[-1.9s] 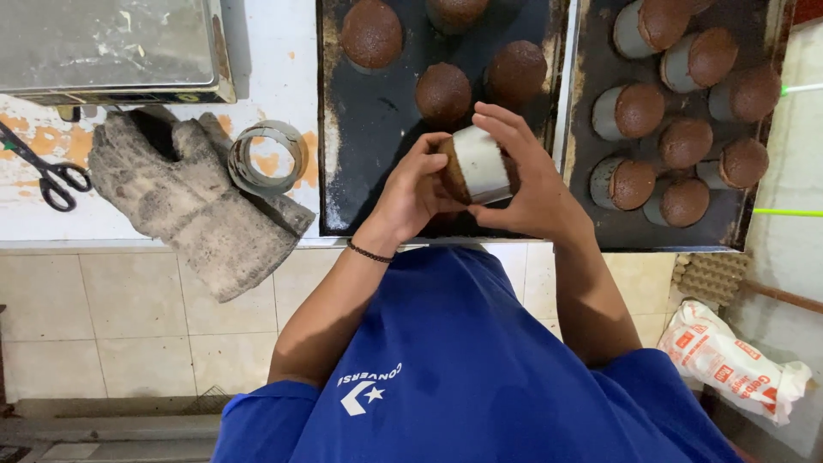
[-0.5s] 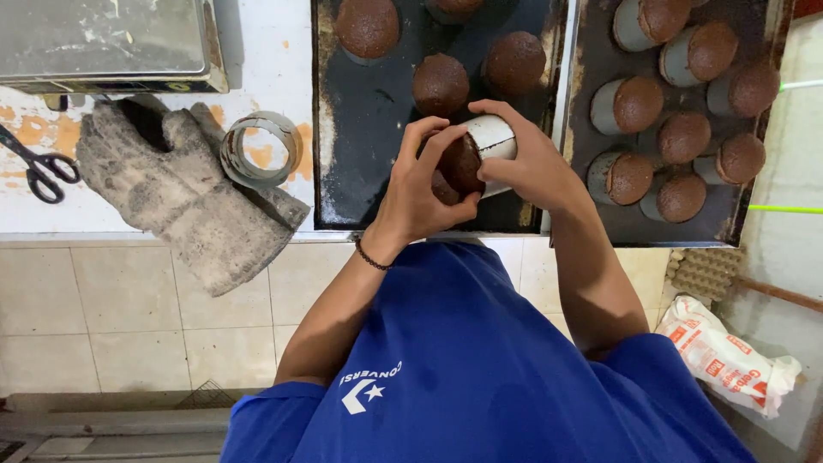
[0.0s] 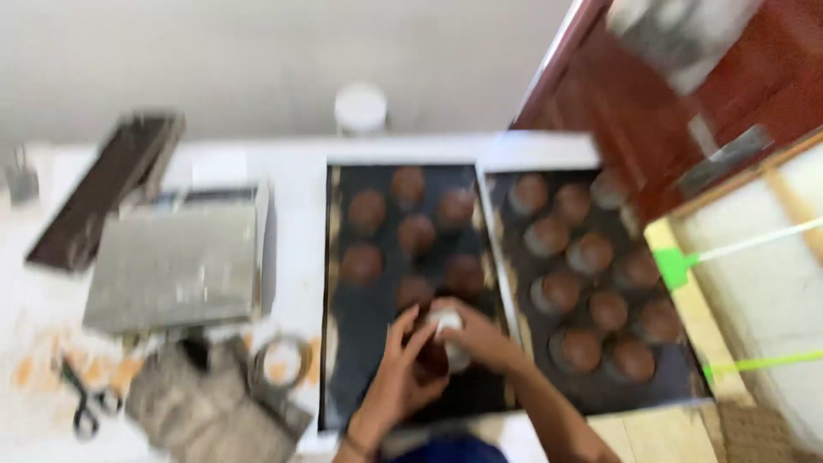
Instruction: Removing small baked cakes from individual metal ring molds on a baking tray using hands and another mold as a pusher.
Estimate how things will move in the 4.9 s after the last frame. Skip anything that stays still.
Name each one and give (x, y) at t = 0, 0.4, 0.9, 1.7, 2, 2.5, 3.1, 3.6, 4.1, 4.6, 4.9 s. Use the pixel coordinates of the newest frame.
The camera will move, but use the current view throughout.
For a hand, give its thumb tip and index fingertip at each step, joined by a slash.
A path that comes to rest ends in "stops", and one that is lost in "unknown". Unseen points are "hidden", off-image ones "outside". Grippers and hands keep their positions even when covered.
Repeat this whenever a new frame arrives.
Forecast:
round chocolate cake: (432, 352) (424, 343) (429, 335) (441, 353) (444, 349) (435, 354) (442, 363) (440, 363) (437, 360) (433, 354) (429, 351)
metal ring mold: (449, 334) (442, 342) (429, 335) (422, 352) (424, 351) (458, 346) (467, 349) (467, 348) (463, 348) (461, 342) (458, 339)
left hand: (442, 379)/(436, 325) (433, 354)/(416, 304) (429, 367)/(419, 307) (407, 366)/(429, 318) (419, 358)/(432, 318) (454, 376)/(437, 327) (460, 385)/(448, 340) (457, 388)/(446, 341) (447, 379)/(440, 336) (440, 371)/(433, 332) (438, 369)/(431, 330)
right hand: (440, 337)/(431, 307) (442, 383)/(428, 303) (439, 383)/(440, 295) (432, 396)/(435, 317) (436, 382)/(460, 301) (444, 359)/(453, 319) (455, 358)/(461, 323) (458, 357)/(457, 322) (454, 355)/(452, 325) (453, 350)/(451, 321) (452, 348)/(446, 319)

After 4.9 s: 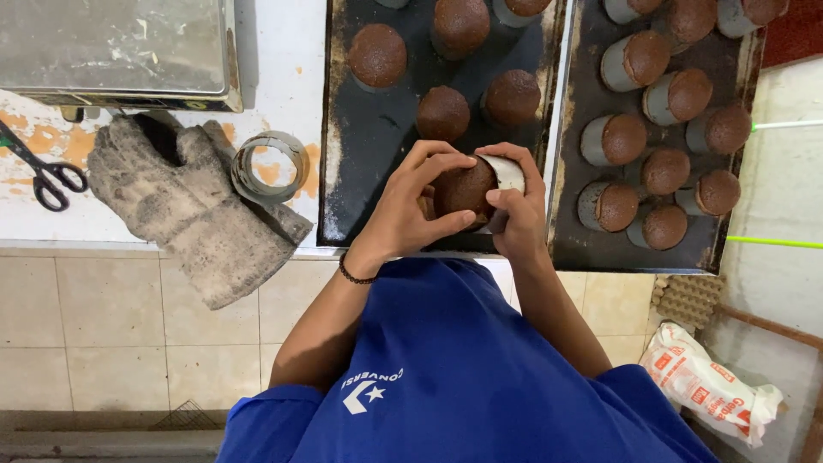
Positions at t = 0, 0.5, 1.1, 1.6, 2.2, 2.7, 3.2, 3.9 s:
round chocolate cake: (464, 192) (460, 186) (457, 187) (460, 189) (451, 188) (462, 185) (464, 181) (378, 187)
left hand: (476, 216)/(477, 164) (470, 209)/(469, 157) (463, 205)/(459, 156) (459, 195)/(457, 151) (441, 174)/(456, 136) (457, 202)/(462, 151) (462, 211)/(462, 155) (340, 213)/(372, 141)
right hand: (493, 191)/(491, 152) (489, 177)/(489, 144) (488, 177)/(483, 144) (493, 175)/(489, 136) (486, 164)/(484, 136) (494, 155)/(493, 131) (513, 147)/(513, 123) (519, 157)/(503, 134)

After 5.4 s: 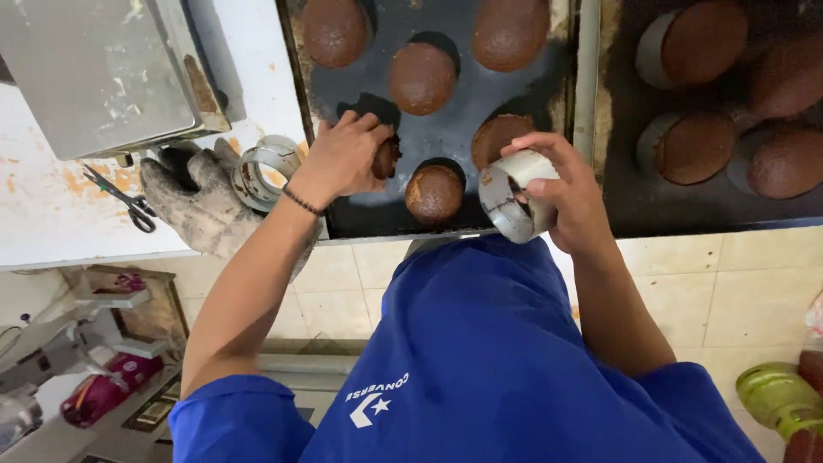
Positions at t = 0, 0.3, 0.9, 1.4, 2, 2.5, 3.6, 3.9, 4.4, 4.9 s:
round chocolate cake: (382, 157) (381, 157) (376, 148) (356, 150) stops
metal ring mold: (519, 195) (535, 189) (518, 180) (451, 207) (231, 179) (223, 181) stops
round chocolate cake: (422, 78) (422, 78) (422, 78) (422, 78) (422, 78) (422, 78) (433, 153) (410, 153) (428, 163) (447, 166)
metal ring mold: hidden hidden hidden hidden hidden hidden (419, 189) (391, 200) (442, 196) (458, 195)
left hand: (381, 191)/(389, 136) (379, 182)/(386, 155) (367, 188)/(380, 148) (386, 282)/(322, 206) (244, 209)/(157, 164) (428, 139)/(433, 37) (405, 271)/(355, 150) (388, 210)/(369, 140) (438, 245)/(409, 152) (448, 281)/(419, 158)
right hand: (527, 184)/(516, 144) (553, 178)/(535, 134) (568, 146)/(497, 134) (433, 214)/(420, 162) (420, 201)/(416, 155) (528, 206)/(535, 157) (440, 162)/(430, 119) (417, 261)/(439, 114) (473, 211)/(450, 126) (479, 167)/(459, 126)

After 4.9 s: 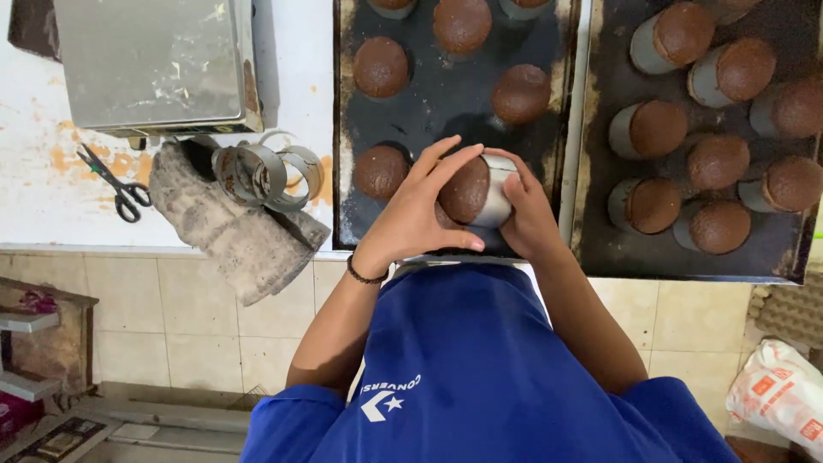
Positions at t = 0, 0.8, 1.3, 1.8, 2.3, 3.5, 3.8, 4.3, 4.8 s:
round chocolate cake: (464, 188) (458, 190) (460, 198) (465, 207) (457, 207) (465, 196) (478, 182) (451, 201) (444, 205)
metal ring mold: (496, 190) (499, 197) (503, 202) (506, 214) (500, 204) (507, 194) (518, 178) (494, 190) (489, 196)
left hand: (489, 254)/(482, 145) (480, 238)/(466, 150) (473, 250)/(477, 146) (483, 260)/(488, 129) (493, 257)/(508, 150) (397, 244)/(389, 208) (365, 189)/(359, 175) (464, 235)/(483, 147) (473, 240)/(492, 160)
right hand: (513, 173)/(490, 147) (528, 199)/(504, 157) (535, 179)/(483, 156) (531, 175)/(477, 156) (532, 179)/(463, 172) (524, 162)/(469, 161) (540, 138)/(497, 149) (523, 167)/(460, 159) (524, 174)/(457, 157)

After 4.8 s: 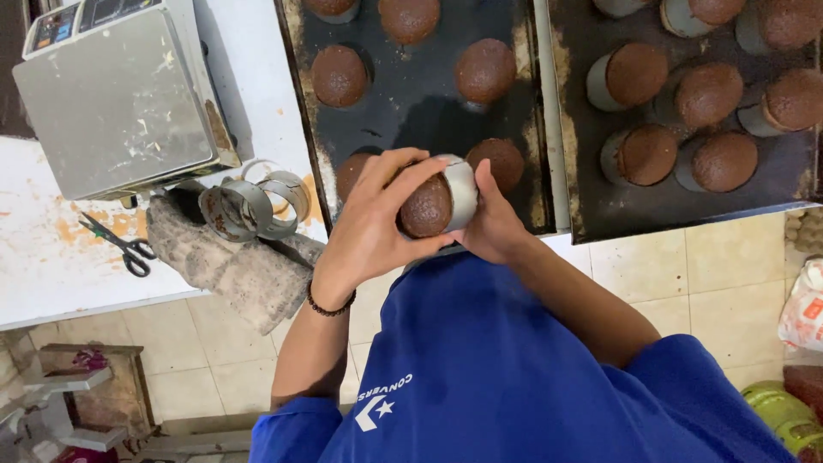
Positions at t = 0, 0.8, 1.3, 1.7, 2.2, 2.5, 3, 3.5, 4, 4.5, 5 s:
round chocolate cake: (426, 205) (422, 200) (447, 229) (443, 235) (446, 247) (445, 257) (439, 251) (421, 239) (419, 246) (446, 236) (455, 231)
metal ring mold: (458, 193) (449, 192) (454, 194) (453, 201) (450, 209) (446, 218) (440, 213) (450, 223) (451, 229) (448, 219) (463, 222)
left hand: (449, 241)/(446, 160) (469, 255)/(415, 142) (406, 212)/(415, 209) (401, 211)/(405, 222) (396, 225)/(401, 234) (396, 238)/(403, 244) (386, 234)/(398, 236) (426, 269)/(434, 211) (442, 300)/(426, 208) (447, 312)/(456, 217) (487, 287)/(443, 182)
right hand: (490, 162)/(422, 158) (483, 177)/(448, 148) (483, 172)/(432, 184) (470, 179)/(428, 201) (466, 194)/(430, 212) (458, 209)/(417, 207) (454, 210)/(413, 201) (455, 196)/(417, 192) (476, 200)/(432, 184) (481, 183)/(412, 196) (508, 192)/(445, 183)

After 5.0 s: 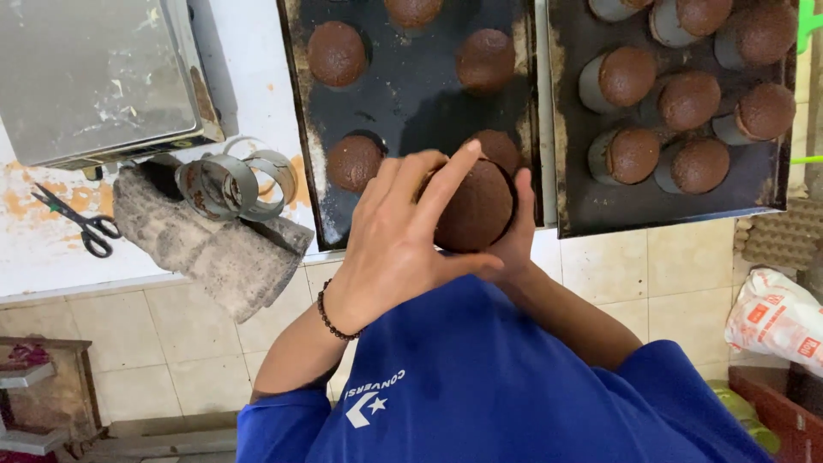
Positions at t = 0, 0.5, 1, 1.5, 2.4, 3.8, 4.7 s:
round chocolate cake: (469, 206) (462, 201) (452, 187) (450, 153) (456, 123) (452, 154) (412, 128)
metal ring mold: (478, 197) (481, 195) (490, 188) (496, 165) (494, 145) (243, 173) (333, 242)
left hand: (500, 263)/(473, 147) (490, 236)/(478, 145) (497, 232)/(456, 116) (490, 209)/(477, 180) (462, 184)/(465, 148) (255, 210)/(200, 188) (305, 253)/(287, 235)
right hand: (522, 170)/(457, 160) (515, 183)/(471, 158) (511, 188)/(461, 164) (519, 160)/(487, 130) (499, 186)/(508, 95) (464, 158)/(462, 118) (452, 104)/(459, 63)

